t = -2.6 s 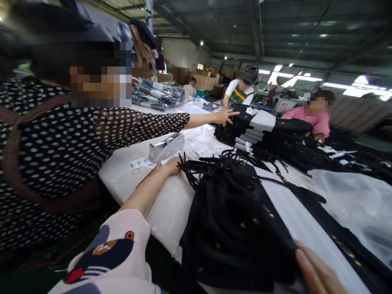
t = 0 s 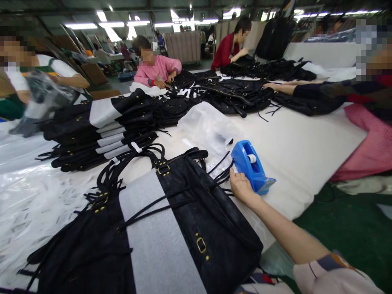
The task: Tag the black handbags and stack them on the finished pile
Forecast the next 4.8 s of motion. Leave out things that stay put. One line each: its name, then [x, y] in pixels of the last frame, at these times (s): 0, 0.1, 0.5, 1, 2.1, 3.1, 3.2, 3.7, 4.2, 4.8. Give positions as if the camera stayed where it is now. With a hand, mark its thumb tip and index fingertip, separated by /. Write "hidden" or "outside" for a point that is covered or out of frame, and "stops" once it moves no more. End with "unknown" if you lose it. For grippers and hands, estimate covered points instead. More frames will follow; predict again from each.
white hang tag in glossy plastic sleeve: hidden hidden hidden hidden [178, 204] [136, 226] [136, 226] [130, 247] [133, 214] [136, 214]
right hand: [235, 181]/[232, 170] [236, 183]/[231, 169] [235, 184]/[228, 167] [238, 187]/[227, 173] [188, 209]/[167, 184] [127, 227]/[122, 206] [128, 230]/[123, 210] [110, 253]/[96, 218] [94, 202]/[99, 206] [97, 204]/[105, 206]

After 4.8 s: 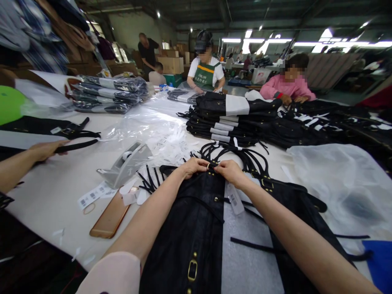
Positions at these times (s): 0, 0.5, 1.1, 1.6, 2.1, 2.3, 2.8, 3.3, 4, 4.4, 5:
white hang tag in glossy plastic sleeve: [235, 199] [233, 196] [234, 197] [234, 197] [217, 190] [217, 188] [217, 188] [215, 188] [214, 189] [214, 189] [211, 185]
left hand: [209, 171]/[212, 166] [213, 169]/[217, 164] [213, 168]/[215, 166] [213, 169]/[211, 171] [197, 161]/[199, 163] [197, 160]/[199, 162] [206, 161]/[205, 164] [203, 167]/[207, 162] [205, 167]/[206, 166] [205, 168]/[206, 167] [203, 161]/[203, 160]
right hand: [215, 168]/[218, 173] [216, 167]/[217, 171] [214, 167]/[216, 170] [214, 167]/[216, 171] [206, 164]/[203, 163] [204, 164]/[202, 166] [209, 163]/[206, 165] [211, 169]/[208, 166] [210, 168]/[209, 166] [210, 168]/[209, 166] [209, 185]/[216, 171]

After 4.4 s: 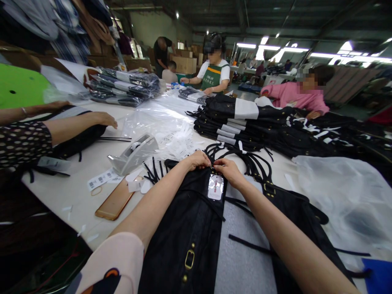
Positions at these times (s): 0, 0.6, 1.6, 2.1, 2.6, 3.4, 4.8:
white hang tag in glossy plastic sleeve: [216, 187] [213, 183] [205, 174] [202, 171] [198, 181] [200, 207] [205, 199]
left hand: [209, 166]/[210, 165] [208, 159]/[208, 158] [212, 198]/[215, 188] [202, 171]/[205, 174] [197, 184]/[201, 183] [181, 157]/[183, 149] [224, 171]/[217, 167]
right hand: [214, 167]/[213, 165] [212, 182]/[220, 170] [205, 177]/[212, 177] [206, 182]/[204, 174] [223, 179]/[221, 171] [201, 194]/[196, 183] [224, 182]/[215, 177]

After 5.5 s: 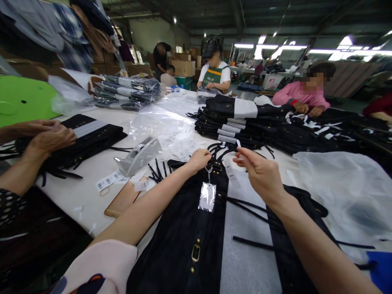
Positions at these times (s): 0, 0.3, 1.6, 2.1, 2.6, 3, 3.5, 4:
matte white paper tag: hidden hidden [241, 176] [245, 174] [242, 188] [235, 191] [231, 192] [229, 192]
left hand: [211, 160]/[215, 161] [209, 169]/[214, 166] [204, 165]/[208, 165] [205, 162]/[208, 163] [217, 164]/[217, 165] [225, 179]/[223, 177] [224, 180]/[220, 178] [222, 181]/[219, 179]
right hand: [241, 157]/[235, 152] [232, 167]/[233, 171] [237, 177]/[232, 171] [242, 168]/[240, 169] [235, 177]/[229, 170] [229, 177]/[227, 177] [225, 178]/[222, 177] [227, 177]/[223, 178]

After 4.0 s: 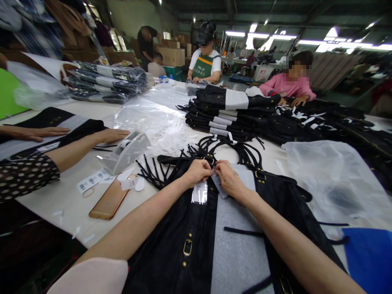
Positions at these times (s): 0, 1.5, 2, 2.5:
matte white paper tag: [220, 185] [210, 186] [208, 187] [205, 184]

